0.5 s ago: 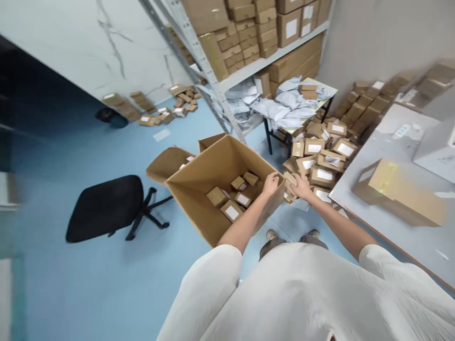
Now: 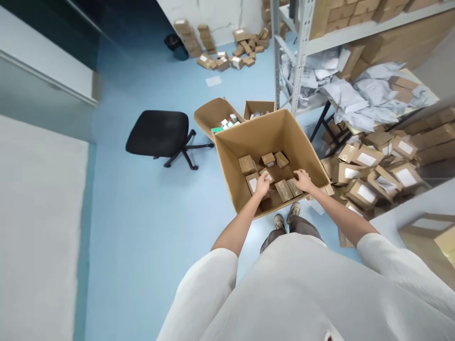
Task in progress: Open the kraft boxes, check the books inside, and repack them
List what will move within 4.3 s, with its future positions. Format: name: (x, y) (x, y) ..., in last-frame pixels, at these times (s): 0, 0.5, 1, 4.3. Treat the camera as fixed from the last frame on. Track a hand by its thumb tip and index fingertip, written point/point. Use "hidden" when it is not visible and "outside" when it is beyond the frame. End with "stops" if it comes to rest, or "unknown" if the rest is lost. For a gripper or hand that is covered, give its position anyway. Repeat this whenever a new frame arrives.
small kraft box with white label: (288, 189) (288, 189) (286, 188) (400, 212)
left hand: (268, 178)/(269, 173) (266, 182)/(267, 178) (267, 187)/(268, 184) (403, 201)/(398, 195)
right hand: (293, 180)/(293, 173) (283, 179)/(285, 175) (275, 187)/(280, 181) (425, 228)/(428, 221)

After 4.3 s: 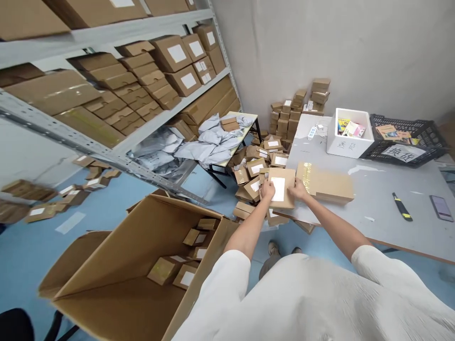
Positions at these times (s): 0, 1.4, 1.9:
small kraft box with white label: (281, 188) (306, 172) (297, 168)
kraft box with yellowish tape: (306, 178) (335, 170) (339, 169)
left hand: (271, 182)/(269, 180) (315, 179)/(313, 169) (309, 177)/(306, 167)
right hand: (290, 187)/(290, 181) (324, 177)/(326, 165) (324, 177)/(327, 166)

